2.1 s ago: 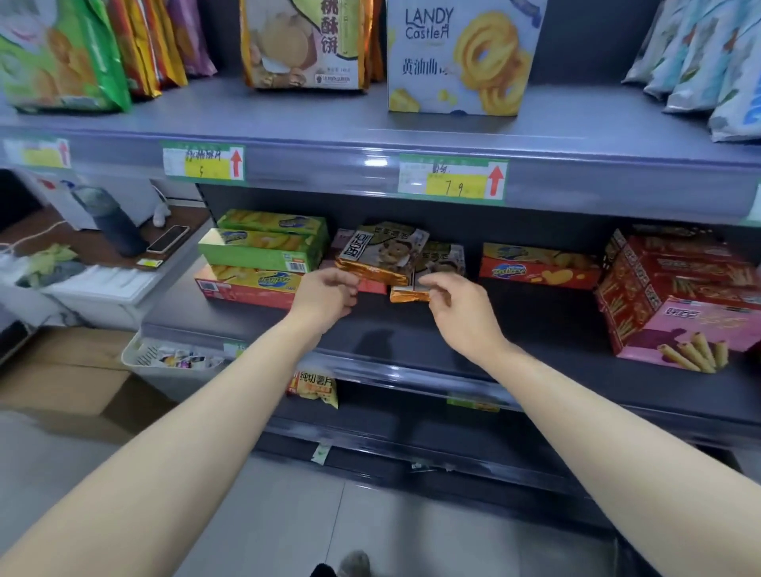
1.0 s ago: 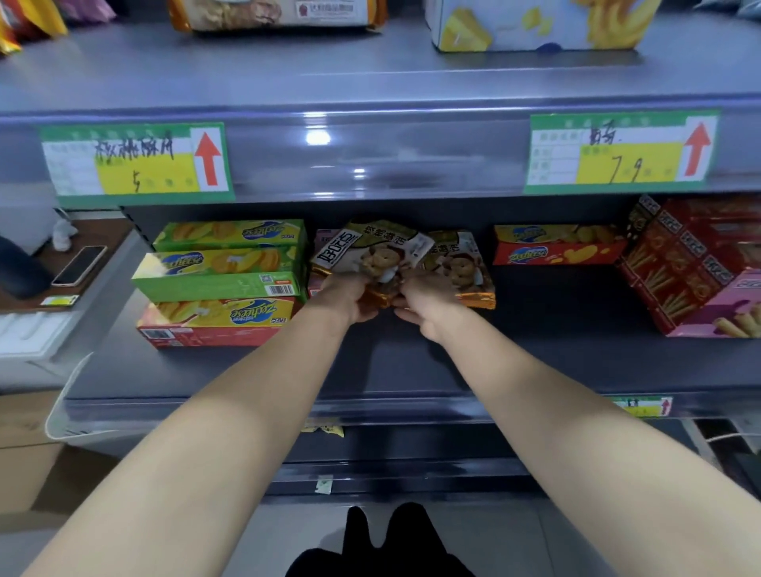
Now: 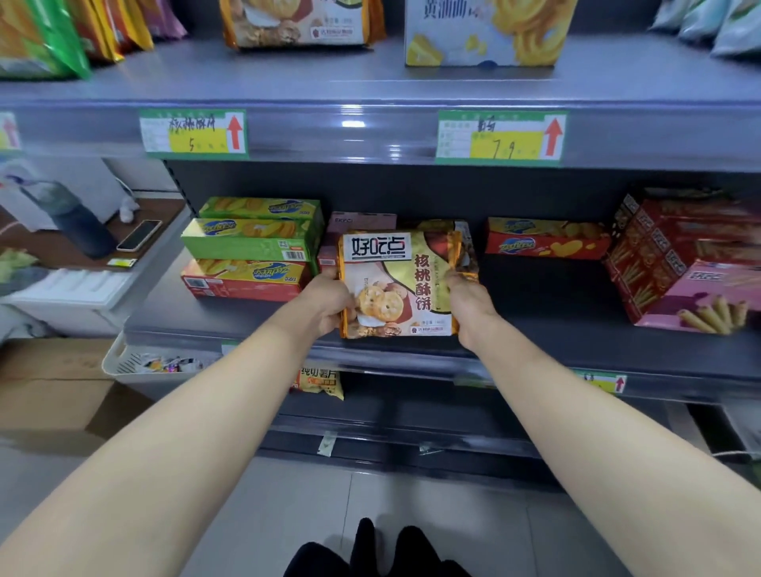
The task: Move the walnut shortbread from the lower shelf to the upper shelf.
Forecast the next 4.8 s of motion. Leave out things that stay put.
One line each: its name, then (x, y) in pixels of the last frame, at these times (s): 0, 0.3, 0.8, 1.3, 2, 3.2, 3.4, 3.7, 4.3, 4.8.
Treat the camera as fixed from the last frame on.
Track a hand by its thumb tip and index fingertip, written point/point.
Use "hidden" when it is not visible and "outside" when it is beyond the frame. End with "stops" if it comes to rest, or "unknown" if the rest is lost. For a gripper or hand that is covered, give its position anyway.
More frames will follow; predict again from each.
orange walnut shortbread pack: (398, 284) (408, 306) (396, 306) (293, 320) (125, 36) outside outside outside outside outside
left hand: (350, 310)/(361, 277) (354, 337)/(367, 303) (335, 345)/(343, 316) (220, 347)/(242, 313) outside outside outside outside (82, 85)/(89, 42) (221, 316)/(246, 293)
right hand: (445, 270)/(436, 284) (462, 291)/(454, 307) (458, 287)/(446, 307) (357, 310)/(340, 332) outside/(200, 13) outside outside outside (173, 70)/(189, 43) (390, 301)/(398, 271)

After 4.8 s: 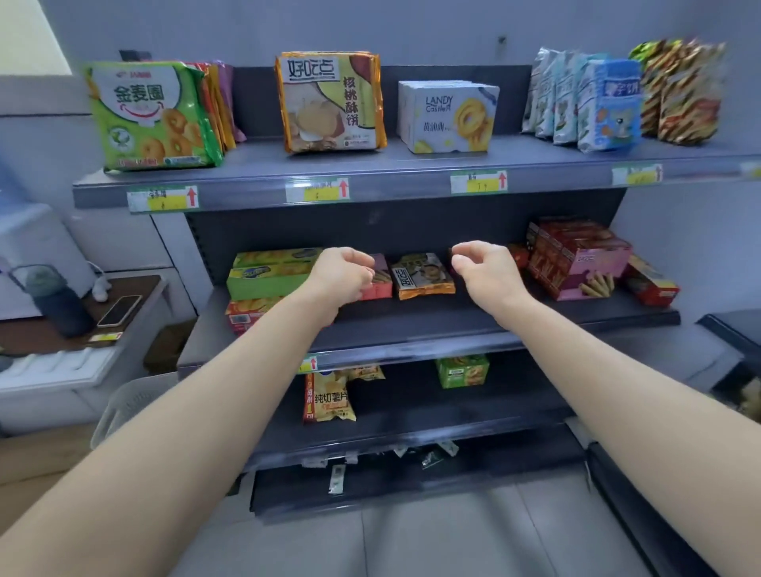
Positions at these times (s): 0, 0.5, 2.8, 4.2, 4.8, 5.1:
orange walnut shortbread pack: (421, 274) (421, 274) (416, 301) (438, 302) (401, 318) (390, 295)
left hand: (366, 278)/(375, 266) (416, 298)/(422, 290) (424, 307)/(415, 312) (412, 331)/(419, 315) (352, 354)/(361, 330) (337, 310)/(339, 296)
right hand: (456, 255)/(450, 246) (484, 275)/(481, 268) (438, 280)/(440, 277) (483, 285)/(481, 287) (468, 296)/(460, 311) (449, 276)/(451, 281)

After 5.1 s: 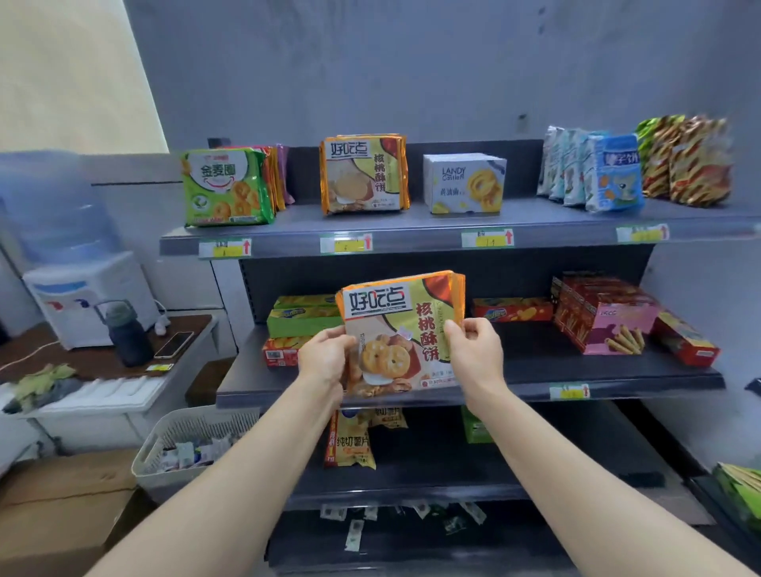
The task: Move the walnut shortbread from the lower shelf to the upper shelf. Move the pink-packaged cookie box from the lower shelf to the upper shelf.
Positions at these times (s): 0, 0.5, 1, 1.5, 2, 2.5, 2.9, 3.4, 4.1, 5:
orange walnut shortbread pack: (401, 333) (379, 201) (359, 151) (358, 185) (357, 182) (361, 180) (361, 181) (360, 191) stops
left hand: (353, 343)/(355, 331) (329, 203)/(327, 188) (316, 163)/(312, 138) (320, 193)/(322, 173) (321, 191)/(323, 170) (331, 179)/(327, 171) (320, 196)/(318, 176) (358, 218)/(370, 204) (390, 337)/(389, 330) (382, 335)/(368, 330)
right hand: (450, 317)/(453, 322) (421, 191)/(430, 192) (393, 145)/(399, 141) (385, 180)/(389, 175) (394, 192)/(395, 176) (393, 195)/(405, 180) (393, 193)/(409, 176) (409, 224)/(389, 220) (442, 325)/(437, 317) (407, 325)/(418, 324)

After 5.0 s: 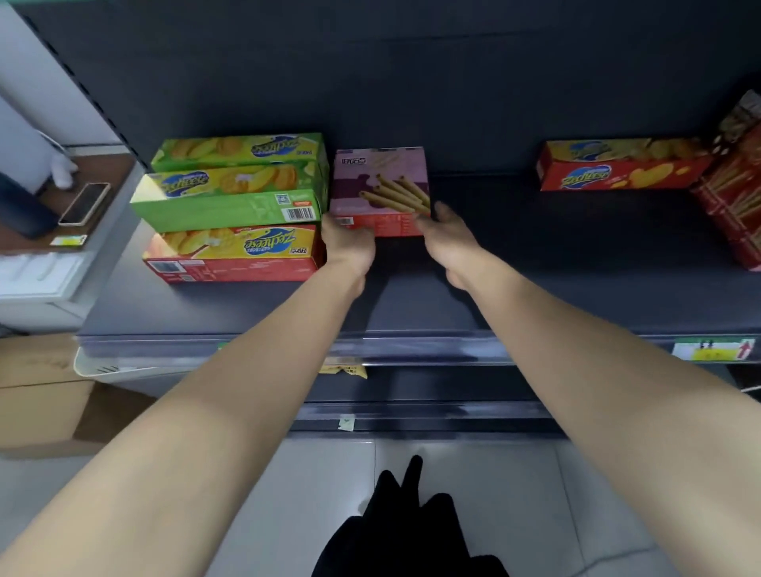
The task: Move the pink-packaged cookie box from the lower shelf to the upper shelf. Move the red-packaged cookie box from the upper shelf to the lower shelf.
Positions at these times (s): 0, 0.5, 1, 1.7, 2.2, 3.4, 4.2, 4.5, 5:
pink egg roll box: (379, 190) (406, 213) (464, 275) outside outside outside outside outside outside
right hand: (417, 211)/(439, 201) (443, 223)/(447, 228) (521, 285)/(522, 299) outside outside outside outside outside outside

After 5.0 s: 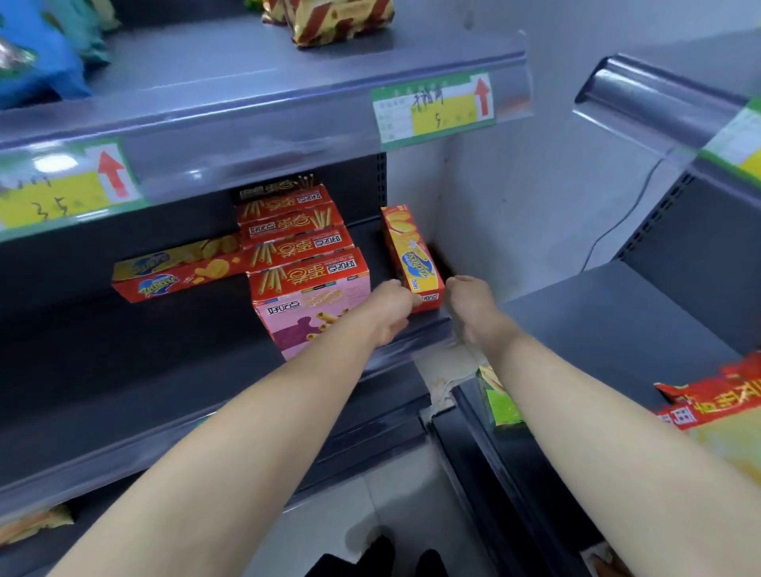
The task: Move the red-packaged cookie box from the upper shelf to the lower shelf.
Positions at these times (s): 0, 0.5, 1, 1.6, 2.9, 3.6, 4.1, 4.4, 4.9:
red and yellow Zecheese box: (411, 255) (427, 263) (458, 299) (323, 357) outside outside outside outside outside
left hand: (421, 302)/(412, 289) (431, 283)/(423, 285) (458, 323)/(442, 320) (203, 423)/(211, 416) outside outside outside outside (3, 400)/(19, 386)
right hand: (447, 286)/(439, 288) (440, 276)/(438, 283) (473, 322)/(473, 328) (371, 345)/(400, 333) outside outside outside outside (113, 361)/(155, 339)

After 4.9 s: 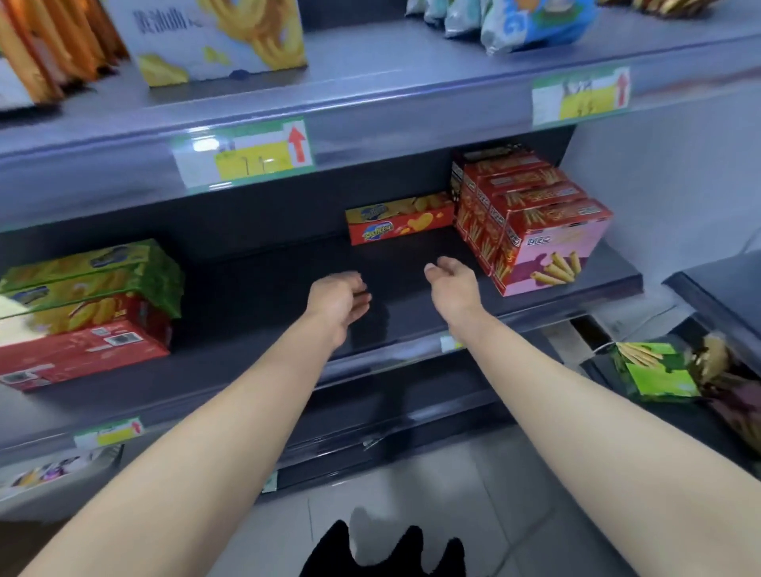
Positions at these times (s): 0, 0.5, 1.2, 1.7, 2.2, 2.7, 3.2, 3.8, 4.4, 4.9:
red and yellow Zecheese box: (400, 218) (400, 218) (399, 216) (387, 221) (379, 225) (366, 257) (227, 321) outside (66, 387) (59, 383)
left hand: (356, 284)/(364, 277) (374, 252)/(368, 250) (369, 225)/(365, 224) (352, 232)/(352, 234) (350, 231)/(349, 235) (295, 259)/(292, 275) (112, 331)/(124, 343) outside outside outside
right hand: (429, 265)/(439, 257) (433, 232)/(447, 230) (425, 209)/(451, 205) (416, 212)/(434, 214) (415, 200)/(437, 208) (432, 222)/(432, 241) (309, 260)/(312, 286) (86, 393)/(79, 400) (120, 365)/(115, 371) (105, 373)/(90, 365)

